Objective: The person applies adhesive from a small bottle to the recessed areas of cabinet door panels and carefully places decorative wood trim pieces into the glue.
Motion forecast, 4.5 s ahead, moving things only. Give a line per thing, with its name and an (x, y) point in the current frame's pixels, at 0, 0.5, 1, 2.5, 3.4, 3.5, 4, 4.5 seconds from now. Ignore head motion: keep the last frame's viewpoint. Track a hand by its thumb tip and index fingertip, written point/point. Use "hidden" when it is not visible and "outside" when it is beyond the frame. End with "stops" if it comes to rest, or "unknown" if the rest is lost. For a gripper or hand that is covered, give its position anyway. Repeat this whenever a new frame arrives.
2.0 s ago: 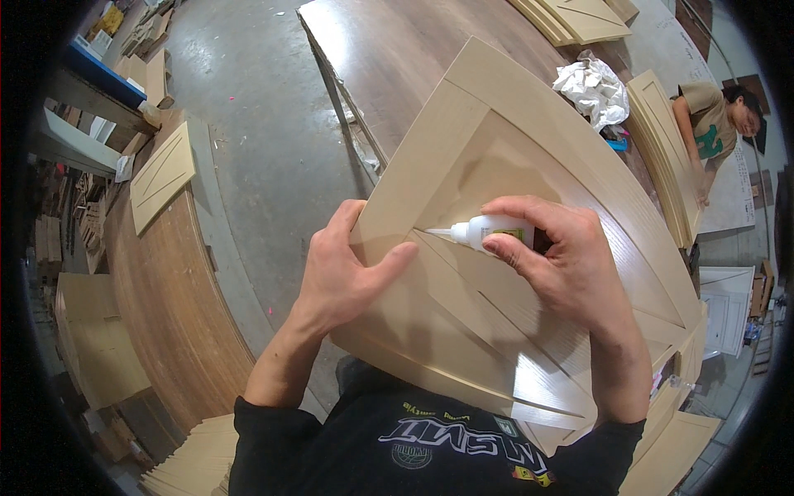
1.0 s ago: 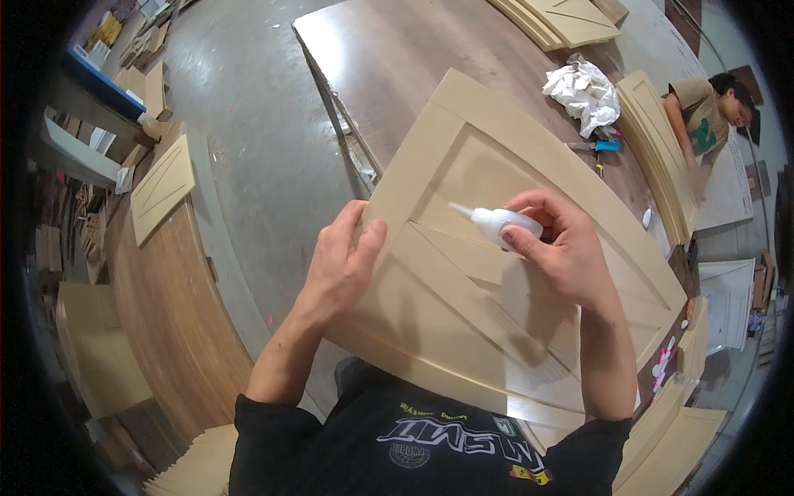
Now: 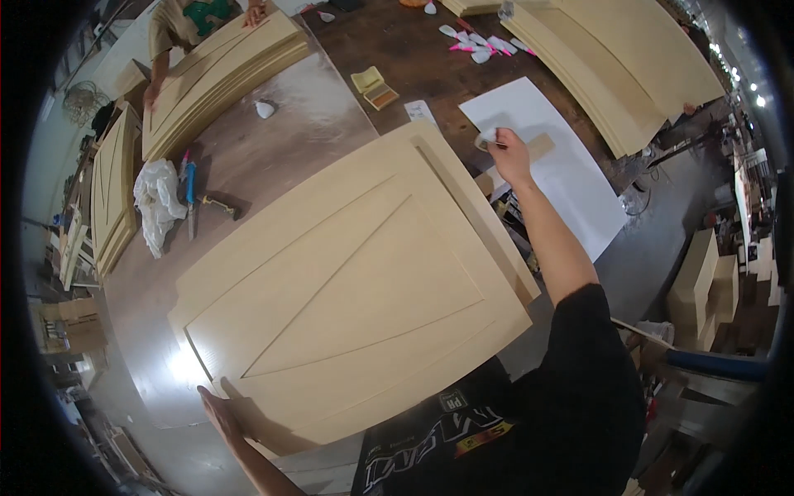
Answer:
small white glue bottle: (486, 138) (466, 143) hidden hidden hidden hidden hidden hidden
cabinet door panel with diagonal trim: (354, 288) (353, 278) (338, 291) (278, 353) stops
flat wood strip: (519, 161) (515, 166) (523, 163) (245, 304) (247, 302) (247, 302) (235, 305) (235, 304)
left hand: (209, 381)/(200, 386) (207, 363)/(197, 369) (202, 365)/(218, 362) (204, 367)/(217, 366) (207, 364)/(218, 364) (211, 365)/(214, 357) (213, 371)/(201, 354) (213, 371)/(200, 356)
right hand: (487, 141)/(492, 130) (494, 157)/(492, 137) (516, 167)/(512, 156) (213, 343)/(203, 344) (215, 342)/(205, 343) (215, 342)/(205, 343) (215, 345)/(203, 344) (214, 337)/(203, 341)

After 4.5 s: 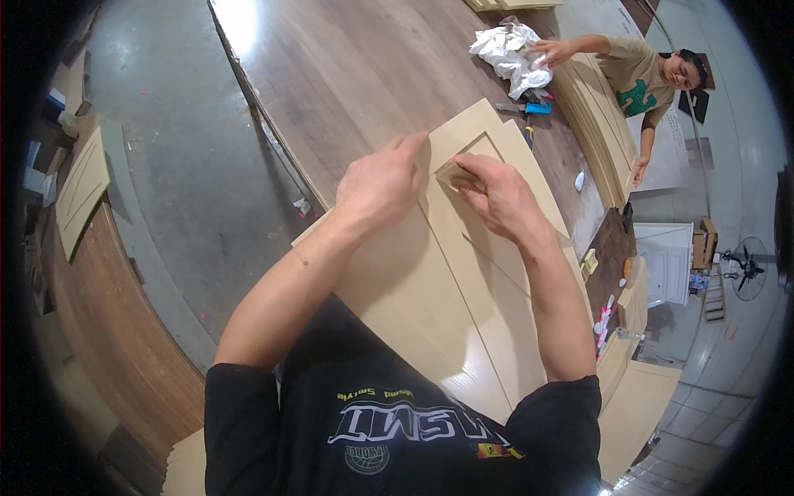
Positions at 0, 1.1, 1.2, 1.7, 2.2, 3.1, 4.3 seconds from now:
flat wood strip: (466, 188) (466, 189) (465, 190) (465, 191) (466, 190) (465, 189) (506, 240)
right hand: (471, 184)/(458, 161) (467, 188)/(461, 167) (467, 188)/(460, 168) (466, 188)/(460, 168) (467, 187)/(459, 169) (467, 187)/(459, 168) (474, 183)/(475, 168)

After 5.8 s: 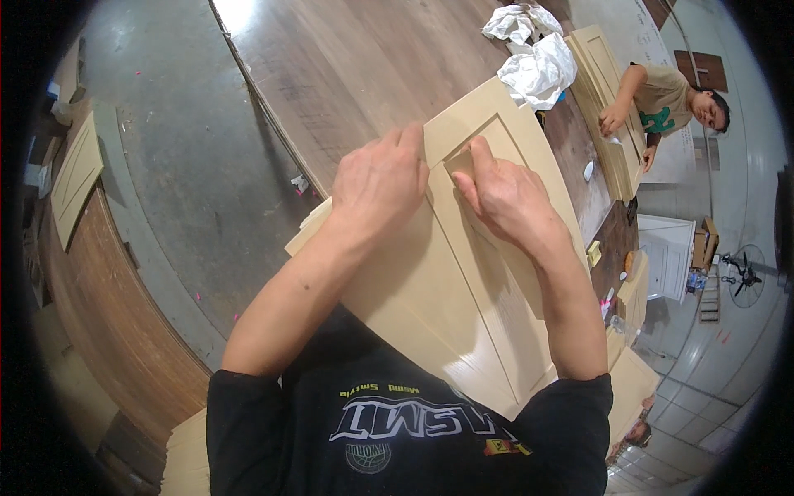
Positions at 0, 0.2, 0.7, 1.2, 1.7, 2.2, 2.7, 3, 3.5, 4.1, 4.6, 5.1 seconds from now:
cabinet door panel with diagonal trim: (453, 254) (453, 254) (453, 254) (453, 254) (453, 254) (453, 254) (468, 256) (435, 208) (426, 177) (314, 15) outside (310, 0)
flat wood strip: (506, 242) (505, 242) (531, 261) (577, 333) (592, 391) (566, 356) stops
left hand: (413, 161)/(412, 132) (415, 160)/(414, 131) (419, 162)/(434, 132) (423, 161)/(422, 147) (406, 109)/(380, 103) (358, 105)/(345, 101) (319, 177)/(305, 182) (230, 108)/(232, 95) (240, 86)/(272, 83) (250, 72)/(247, 66) (295, 123)/(297, 85) (318, 112)/(326, 81)
right hand: (460, 177)/(477, 148) (461, 177)/(475, 147) (511, 198)/(522, 174) (640, 329)/(640, 313) (552, 422)/(551, 421) (535, 369)/(540, 373) (538, 361)/(547, 355) (520, 329)/(529, 324) (546, 297)/(540, 284) (395, 66)/(379, 68) (436, 204)/(434, 184) (465, 288)/(473, 280)

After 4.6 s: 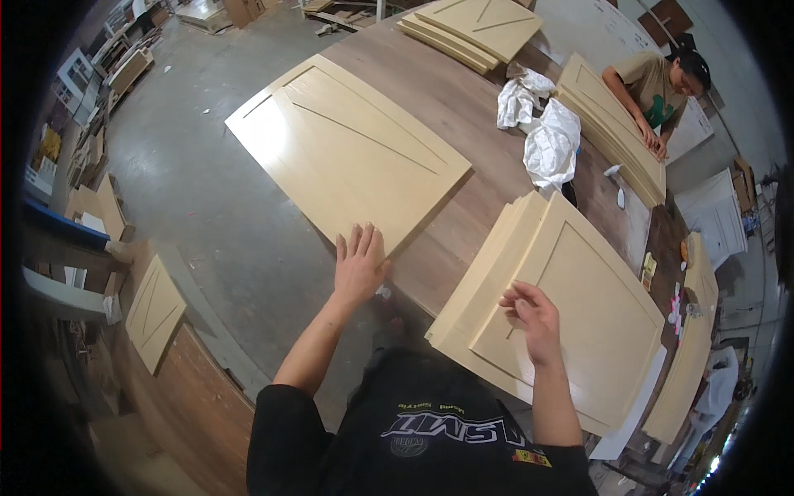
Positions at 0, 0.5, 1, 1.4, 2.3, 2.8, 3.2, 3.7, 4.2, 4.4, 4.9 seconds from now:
cabinet door panel with diagonal trim: (347, 149) (355, 151) (346, 150) (348, 154) (363, 151) stops
plain recessed cabinet door panel: (577, 310) (577, 310) (577, 310) (577, 310) (577, 310) (573, 315) (567, 327) (565, 330) (577, 339) (590, 365) (592, 340)
left hand: (386, 260)/(377, 229) (402, 247)/(400, 221) (448, 186)/(443, 163) (450, 188)/(442, 166) (462, 304)/(462, 296) (481, 328)/(476, 298) (458, 355)/(453, 334) (442, 342)/(433, 327) (450, 365)/(447, 333) (450, 345)/(453, 283) (441, 315)/(430, 294)
right hand: (517, 300)/(511, 284) (552, 344)/(556, 336) (545, 343)/(550, 333) (544, 338)/(550, 330) (578, 351)/(580, 344) (617, 401)/(626, 398) (617, 414)/(618, 410) (610, 414)/(610, 408) (627, 421)/(627, 413) (669, 438)/(667, 424) (639, 422)/(633, 414)

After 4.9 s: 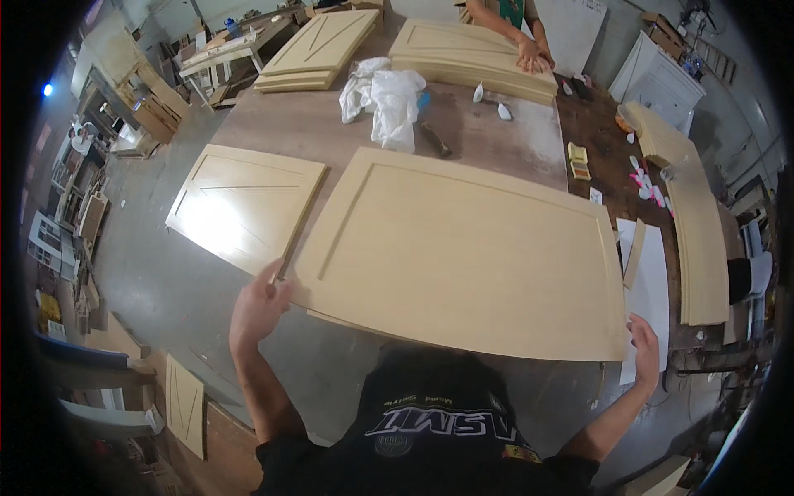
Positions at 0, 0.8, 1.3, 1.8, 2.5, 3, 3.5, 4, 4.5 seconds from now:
small white glue bottle: hidden (624, 248) (624, 248) (624, 248) (594, 241) (588, 223) (590, 217) stops
plain recessed cabinet door panel: (465, 254) (512, 261) (518, 264) (501, 263) (453, 274) (436, 282) (486, 262) (545, 272) (593, 367)
left hand: (286, 282)/(283, 272) (455, 332)/(460, 296) (354, 260)/(332, 239) (340, 226)/(325, 209) (320, 224)/(301, 215) (300, 227)/(281, 219) (326, 208)/(310, 227) (379, 200)/(380, 196) (592, 301)/(593, 288)
right hand: (644, 322)/(633, 316) (486, 344)/(509, 306) (596, 315)/(613, 301) (588, 317)/(598, 307) (596, 251)/(592, 239) (598, 242)/(602, 228) (583, 307)/(594, 296) (657, 411)/(659, 389) (606, 485)/(610, 480)

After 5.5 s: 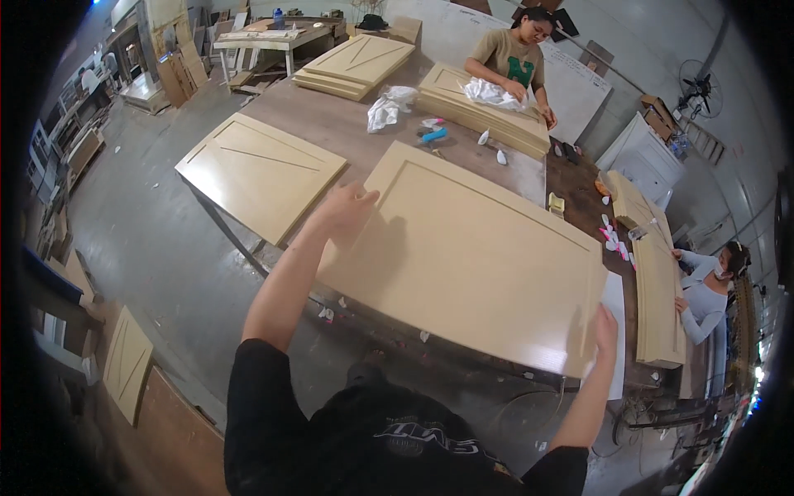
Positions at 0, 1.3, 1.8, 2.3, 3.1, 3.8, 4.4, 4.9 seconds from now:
left hand: (370, 201)/(359, 194) (476, 355)/(488, 329) (521, 474)/(522, 467) outside outside (668, 488)/(666, 487) (683, 471)/(681, 472) (692, 450)/(690, 450)
right hand: (606, 304)/(595, 308) (476, 461)/(469, 457) outside outside outside (665, 489)/(661, 488) (679, 475)/(674, 476) (695, 449)/(691, 448)

